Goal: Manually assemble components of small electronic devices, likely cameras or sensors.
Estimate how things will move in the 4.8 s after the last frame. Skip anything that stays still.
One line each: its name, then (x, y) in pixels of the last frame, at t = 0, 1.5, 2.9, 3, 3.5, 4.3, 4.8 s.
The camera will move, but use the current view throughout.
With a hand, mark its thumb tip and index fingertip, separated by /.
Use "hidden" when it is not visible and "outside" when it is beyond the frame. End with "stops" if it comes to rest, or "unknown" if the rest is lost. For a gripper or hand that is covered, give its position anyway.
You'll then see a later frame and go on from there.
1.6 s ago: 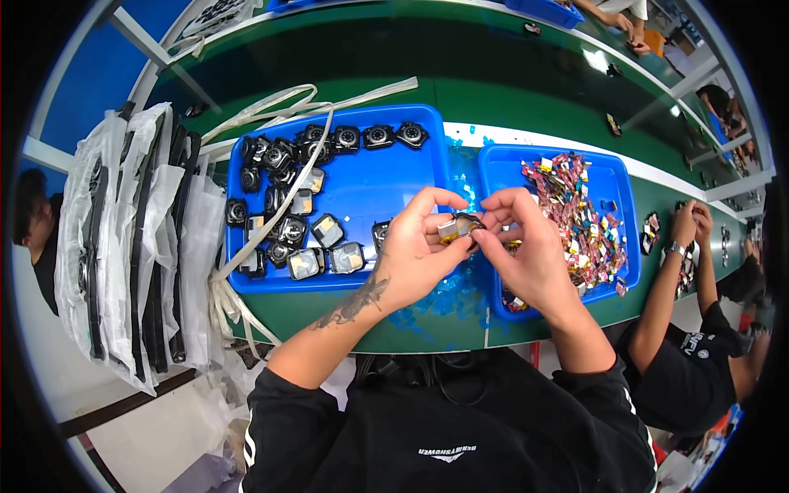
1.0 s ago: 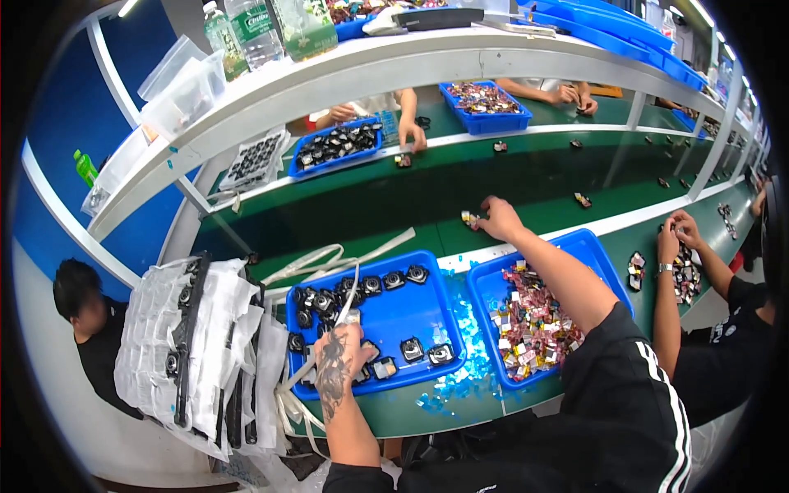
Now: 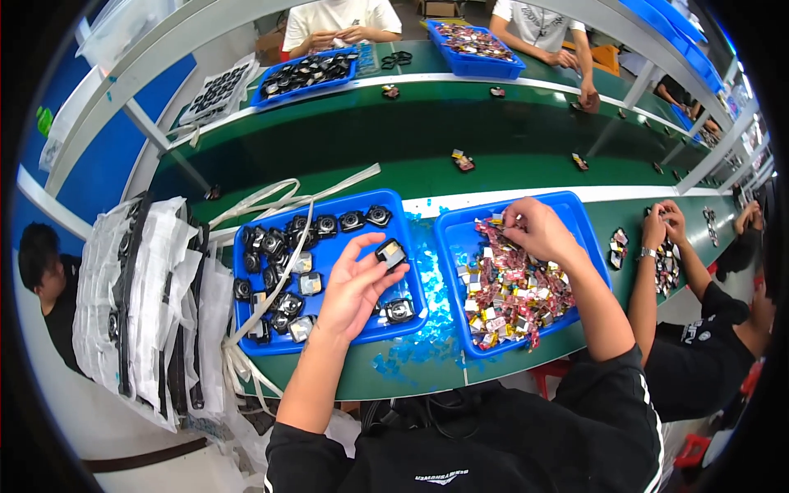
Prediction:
black camera housing: (391, 254) (409, 297) (406, 265) (403, 266) (406, 265) (410, 264) (413, 269)
red circuit board with battery: (498, 224) (420, 301) (402, 286) (397, 287) (398, 287) (412, 287) (416, 290)
left hand: (383, 262)/(383, 238) (434, 309)/(434, 302) (414, 283)/(405, 247) (416, 283)/(411, 251) (418, 285)/(416, 252) (412, 278)/(414, 253) (414, 293)/(425, 273)
right hand: (509, 229)/(513, 221) (444, 290)/(442, 291) (426, 280)/(420, 266) (427, 280)/(428, 268) (429, 277)/(430, 269) (438, 283)/(449, 269) (449, 292)/(443, 282)

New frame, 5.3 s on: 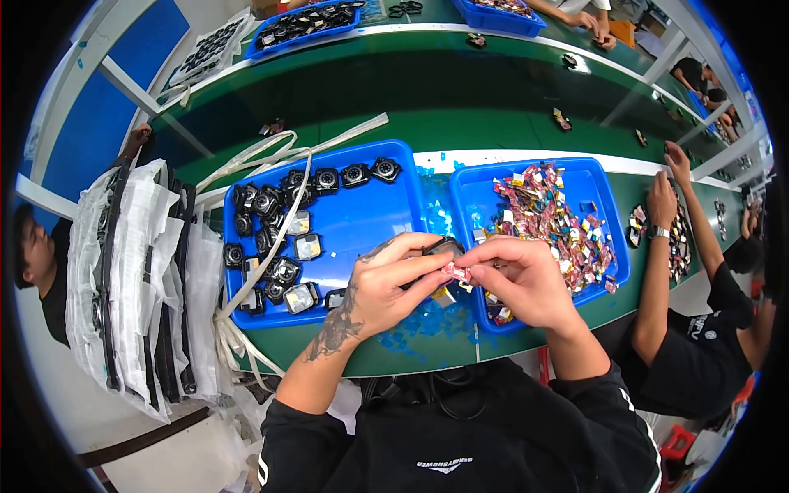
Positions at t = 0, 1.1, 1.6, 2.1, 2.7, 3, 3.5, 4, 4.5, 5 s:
black camera housing: (444, 250) (428, 249) (457, 128) (515, 117) stops
red circuit board with battery: (457, 272) (426, 253) (452, 127) (511, 114) stops
black camera housing: (308, 246) (308, 246) (316, 240) (324, 234) (408, 232) (408, 234) (416, 233) (443, 248) (416, 239) (401, 225)
red circuit board with battery: hidden hidden hidden hidden hidden hidden (508, 234) (469, 266) (446, 257) (429, 241)
left hand: (441, 274)/(449, 252) (442, 264)/(441, 222) (325, 242)/(312, 224) (325, 253)/(315, 240) (414, 232)/(416, 206) (415, 238)/(429, 229) (424, 246)/(434, 238) (464, 280)/(467, 265) (442, 252)/(448, 246) (409, 230)/(428, 225)
right hand: (473, 272)/(461, 263) (458, 257)/(470, 227) (462, 140)/(469, 118) (507, 119)/(510, 116) (520, 183)/(523, 177) (552, 188)/(559, 185) (519, 236)/(520, 225) (474, 265)/(479, 253) (456, 262)/(465, 258) (439, 276)/(442, 244)

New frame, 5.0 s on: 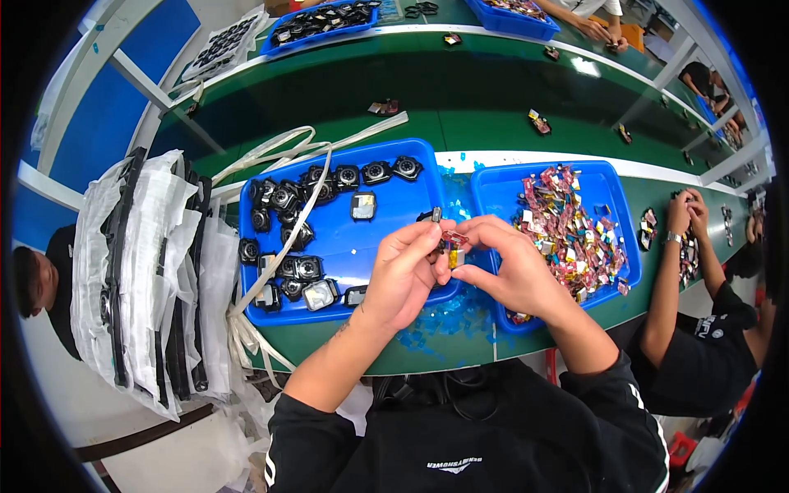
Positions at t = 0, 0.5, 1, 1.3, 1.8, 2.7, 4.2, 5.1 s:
black camera housing: (428, 222) (422, 223) (429, 224) (420, 222) (438, 232) (469, 235) (487, 243) (476, 250)
red circuit board with battery: (451, 239) (460, 240) (460, 246) (458, 238) (481, 254) (477, 259) (487, 268) (496, 261)
left hand: (432, 228)/(450, 223) (435, 231)/(450, 233) (439, 231)/(452, 240) (438, 232)/(447, 236) (459, 251)/(461, 254) (452, 253)/(447, 199) (466, 265)/(475, 221) (467, 278)/(478, 268)
right hand: (459, 274)/(463, 243) (465, 266)/(462, 254) (467, 267)/(466, 253) (479, 254)/(479, 234) (544, 229)/(544, 215) (474, 255)/(474, 244) (481, 256)/(499, 250) (488, 270)/(495, 257)

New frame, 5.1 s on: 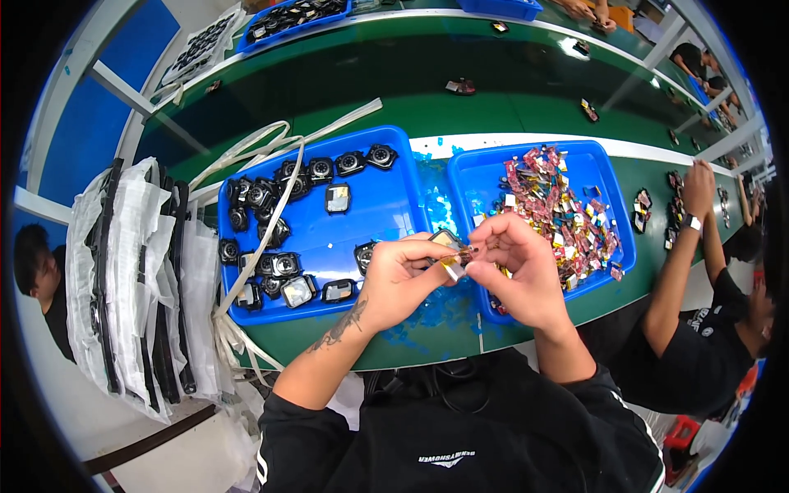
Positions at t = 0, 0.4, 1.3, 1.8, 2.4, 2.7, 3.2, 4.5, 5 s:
black camera housing: (445, 243) (434, 246) (460, 107) (491, 102) stops
red circuit board with battery: (462, 255) (444, 250) (457, 104) (488, 100) stops
black camera housing: (338, 198) (338, 198) (345, 210) (374, 211) (385, 216) (441, 248) (424, 239) (422, 234) (434, 223)
red circuit board with battery: hidden hidden hidden hidden (528, 221) (476, 267) (458, 254) (458, 253) (463, 261)
left hand: (448, 269)/(459, 258) (446, 262)/(458, 226) (348, 210)/(336, 189) (374, 204)/(368, 197) (394, 214)/(407, 192) (471, 279)/(476, 262) (452, 254)/(453, 249) (447, 244)/(455, 244) (429, 238)/(418, 186)
right hand: (469, 260)/(476, 247) (462, 249)/(478, 228) (457, 111)/(472, 96) (519, 228)/(520, 219) (532, 223)/(534, 220) (485, 252)/(489, 248) (458, 232)/(467, 229) (469, 235)/(456, 220) (463, 237)/(453, 218)

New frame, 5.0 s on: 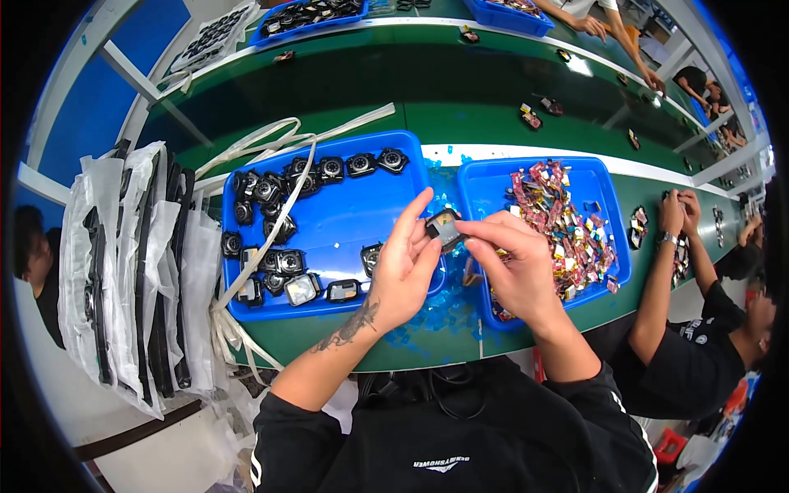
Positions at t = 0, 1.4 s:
red circuit board with battery: (470, 266) (454, 265)
left hand: (437, 242)/(429, 191) (447, 254)/(451, 207)
right hand: (471, 243)/(463, 224) (463, 240)/(481, 230)

